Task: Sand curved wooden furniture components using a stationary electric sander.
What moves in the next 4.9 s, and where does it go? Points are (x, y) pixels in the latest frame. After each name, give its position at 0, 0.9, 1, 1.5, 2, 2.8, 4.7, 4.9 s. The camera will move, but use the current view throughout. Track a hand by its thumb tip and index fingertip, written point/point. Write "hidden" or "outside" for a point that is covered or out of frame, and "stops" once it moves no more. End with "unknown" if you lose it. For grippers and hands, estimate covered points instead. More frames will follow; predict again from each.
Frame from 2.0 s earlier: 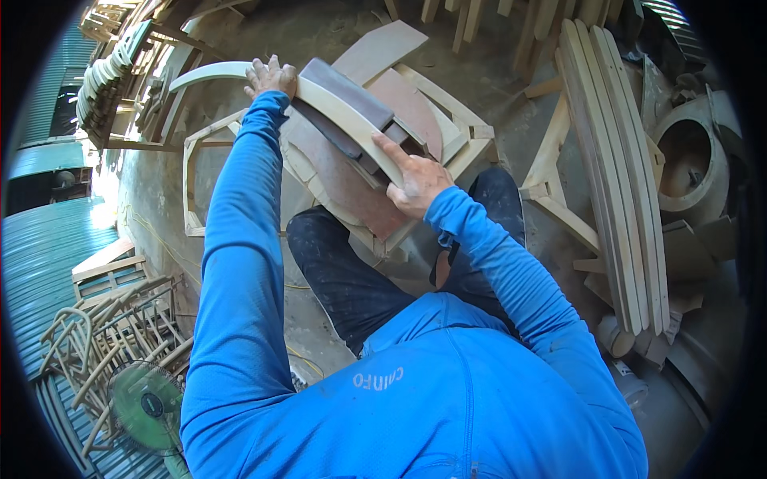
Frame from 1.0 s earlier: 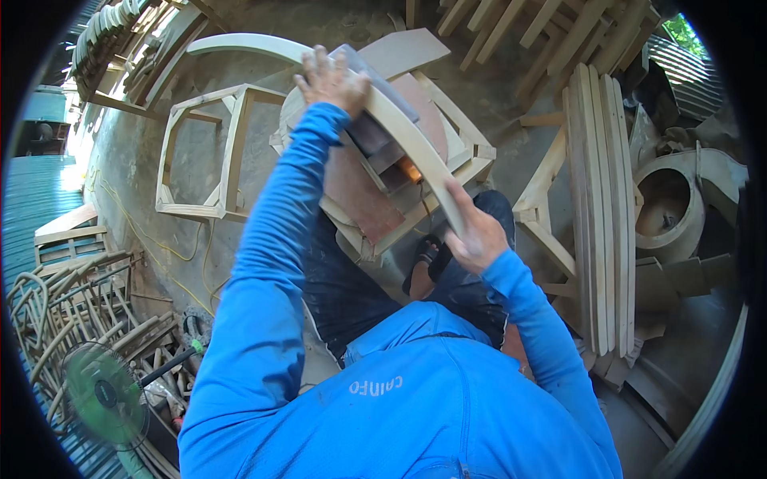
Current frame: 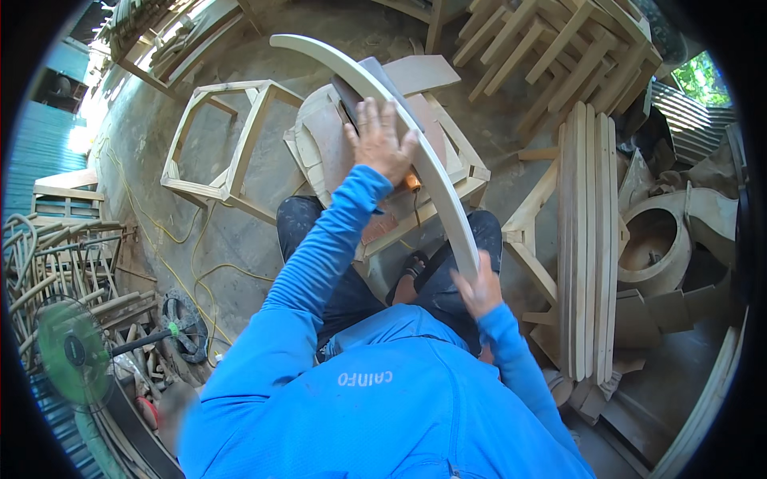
long curved wooden piece: (411, 128) (434, 143) (459, 161) (441, 132) (346, 55) (507, 192) (550, 197) (484, 117)
left hand: (414, 141)/(392, 106) (415, 208)/(405, 173) (443, 199)/(435, 161) (446, 105)/(437, 88) (441, 168)/(419, 131) (492, 159)/(475, 165) (563, 245)/(553, 205) (499, 150)/(469, 93)
right hand: (453, 274)/(470, 250) (483, 288)/(500, 274) (497, 331)/(516, 319) (514, 266)/(531, 253) (424, 89)/(427, 75) (582, 364)/(593, 353) unknown

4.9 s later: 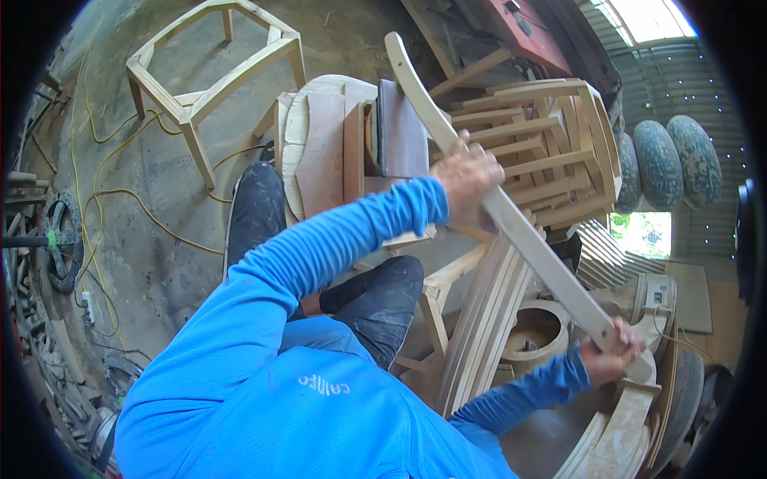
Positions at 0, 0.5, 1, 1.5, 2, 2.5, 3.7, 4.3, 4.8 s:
long curved wooden piece: (494, 201) (416, 84) (499, 275) (528, 255) (411, 91) (508, 239) (476, 249) (456, 249) (423, 243)
left hand: (490, 230)/(492, 177) (436, 176)/(437, 120) (474, 255)/(490, 234) (506, 225)/(507, 203) (423, 129)/(426, 87) (520, 292)/(535, 262) (515, 110)/(503, 121) (454, 153)/(461, 169) (404, 142)/(447, 173)
right hand: (638, 341)/(634, 342) (479, 122)/(496, 127) (594, 443)/(601, 442) outside (433, 146)/(445, 147) (545, 407)/(566, 409) (435, 360)/(448, 350) (438, 355)/(457, 339) (421, 371)/(437, 343)

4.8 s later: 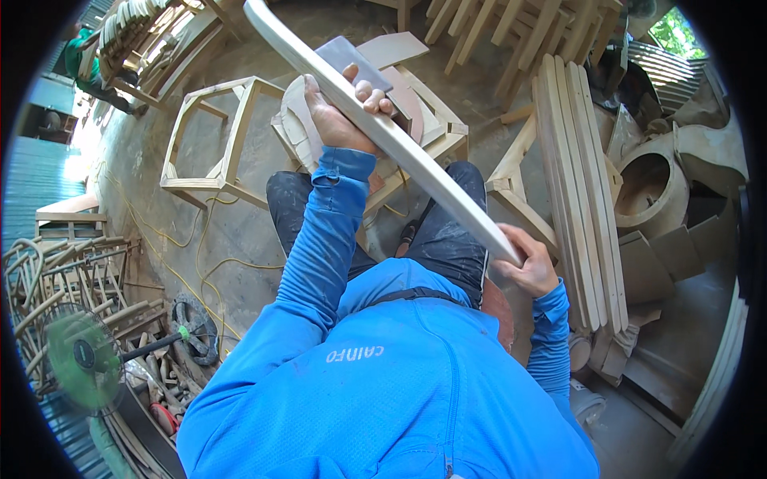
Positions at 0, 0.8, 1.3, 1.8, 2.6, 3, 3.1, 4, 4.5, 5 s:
long curved wooden piece: (383, 134) (394, 148) (382, 111) (336, 70) (378, 104) (339, 57) (336, 64) (365, 78) (340, 60) (436, 138)
left hand: (302, 84)/(355, 72) (339, 67)/(350, 65) (374, 73)/(348, 52) (325, 37)/(307, 20) (370, 75)/(350, 55) (329, 30)/(314, 17) (330, 35)/(316, 20) (356, 51)/(341, 35) (330, 36)/(317, 22) (426, 112)/(410, 89)
right hand: (495, 267)/(498, 228) (488, 302)/(485, 268) (477, 234)/(483, 196) (423, 171)/(416, 126) (483, 233)/(468, 183) (419, 150)/(404, 108) (425, 156)/(409, 113) (461, 185)/(445, 137) (429, 150)/(413, 109) (590, 306)/(602, 267)

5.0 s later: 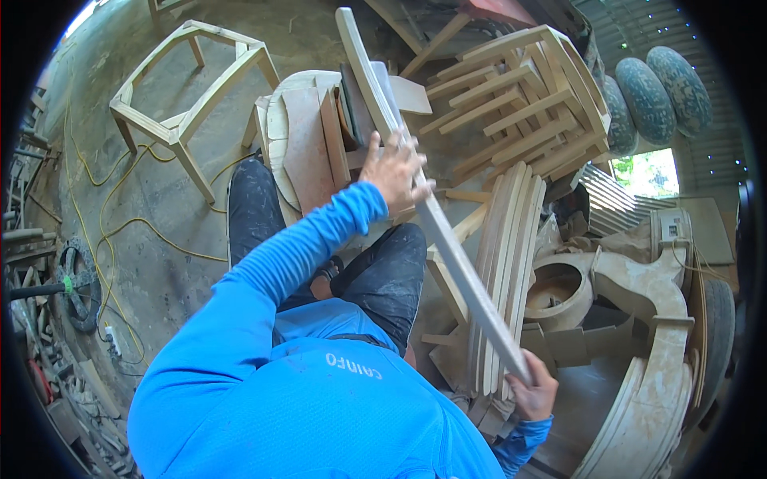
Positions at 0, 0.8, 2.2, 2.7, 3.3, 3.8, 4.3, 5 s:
long curved wooden piece: (428, 210) (404, 167) (389, 122) (382, 110) (480, 197) (547, 137) (474, 17) (490, 64)
left hand: (426, 181)/(419, 152) (385, 93)/(377, 69) (354, 37)/(347, 18) (362, 40)/(357, 20) (447, 155)/(432, 128) (512, 149)/(495, 119) (461, 51)/(439, 35) (453, 75)/(441, 57)
right hand: (509, 378)/(526, 351) (466, 326)/(484, 318) (491, 304)/(511, 302) (414, 222)/(436, 214) (675, 392)/(674, 366) (712, 157)/(705, 134) outside (614, 27)/(608, 22)

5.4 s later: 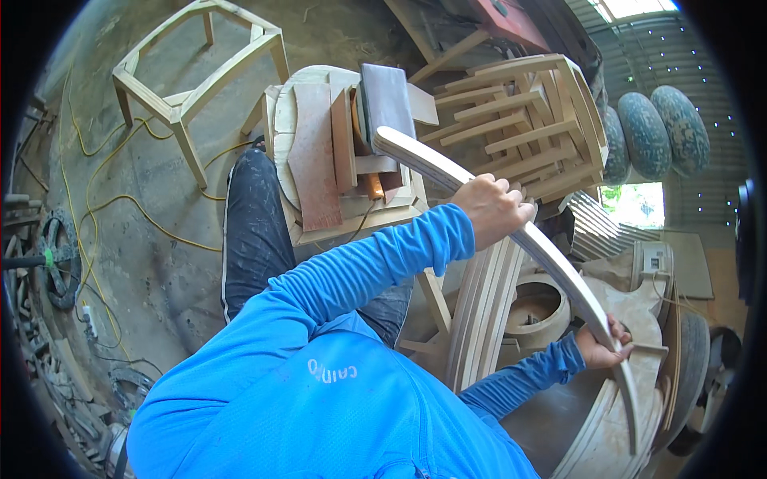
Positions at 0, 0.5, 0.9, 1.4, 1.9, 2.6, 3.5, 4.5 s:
long curved wooden piece: (537, 245) (494, 284) (491, 282) (528, 280) (532, 234) (428, 188) (411, 185) (452, 249)
left hand: (513, 218)/(511, 212) (481, 268)/(477, 267) (469, 261)/(471, 257) (496, 236)/(507, 233) (505, 224)/(497, 178) (445, 155)/(429, 145) (422, 158)/(415, 148) (468, 222)/(454, 212)
right hand: (633, 346)/(626, 337) (545, 342)/(537, 348) (544, 337)/(539, 334) (563, 366)/(594, 348) (560, 358)/(591, 319) (426, 301)/(451, 277) (405, 288)/(420, 272) (463, 376)/(476, 356)

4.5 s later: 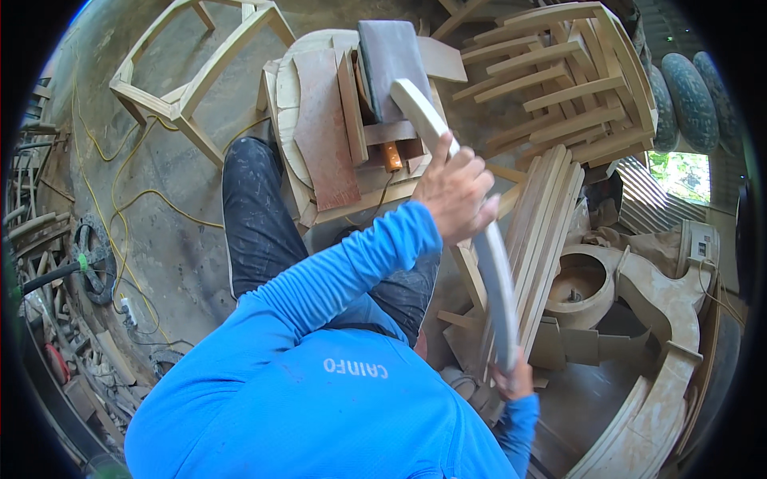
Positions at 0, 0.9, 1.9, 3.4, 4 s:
long curved wooden piece: (482, 228) (610, 80) (447, 145) (401, 58) (427, 143)
left hand: (496, 200)/(479, 188) (506, 29)/(507, 60) (449, 97)/(442, 94) (389, 1)/outside (424, 78)/(412, 43)

